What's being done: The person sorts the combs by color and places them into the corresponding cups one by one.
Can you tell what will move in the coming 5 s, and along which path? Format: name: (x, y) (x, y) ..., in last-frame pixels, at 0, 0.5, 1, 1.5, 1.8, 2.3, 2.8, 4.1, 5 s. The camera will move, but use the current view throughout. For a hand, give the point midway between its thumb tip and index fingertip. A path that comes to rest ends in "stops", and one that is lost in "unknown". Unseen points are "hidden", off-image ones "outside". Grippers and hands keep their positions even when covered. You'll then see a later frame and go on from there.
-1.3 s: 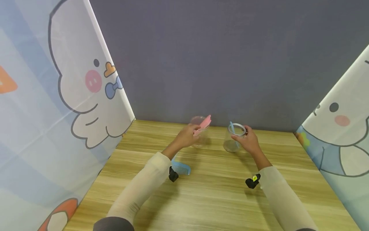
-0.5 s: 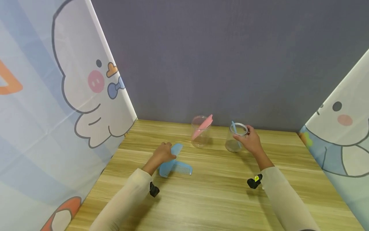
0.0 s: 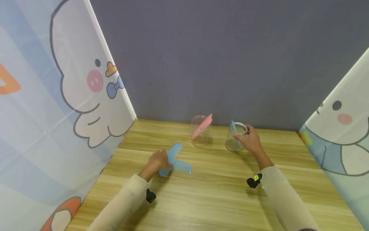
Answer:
blue fine-tooth comb: (171, 159) (172, 159) (172, 157) (171, 155) (172, 153) (177, 150) (188, 148) (224, 125) (230, 120)
left hand: (166, 164) (166, 170) (162, 172) (159, 165) (162, 159) (169, 152) (179, 150) (216, 124) (225, 116)

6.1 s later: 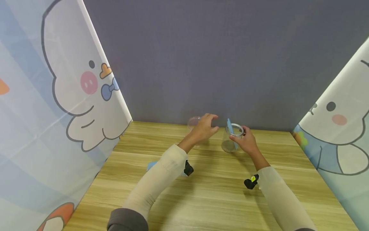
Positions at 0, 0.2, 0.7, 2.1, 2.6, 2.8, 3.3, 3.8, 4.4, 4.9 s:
blue wide-tooth comb: (153, 166) (153, 166) (153, 166) (170, 168) (169, 167) (169, 167) (170, 163) (170, 162) (177, 158) (184, 154)
left hand: (219, 122) (213, 126) (195, 132) (157, 166) (154, 171) (154, 171) (156, 164) (155, 163) (162, 160) (169, 155)

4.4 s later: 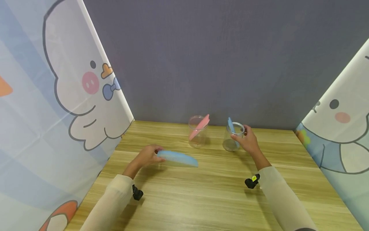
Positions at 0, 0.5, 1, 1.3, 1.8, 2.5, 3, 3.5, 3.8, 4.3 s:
blue wide-tooth comb: (177, 157) (184, 153) (190, 146) (197, 142) (207, 134) (224, 124) (227, 122) (228, 119) (231, 121) (233, 123)
left hand: (163, 159) (170, 154) (176, 146) (182, 142) (193, 132) (212, 123) (217, 120) (223, 115) (229, 112) (234, 113)

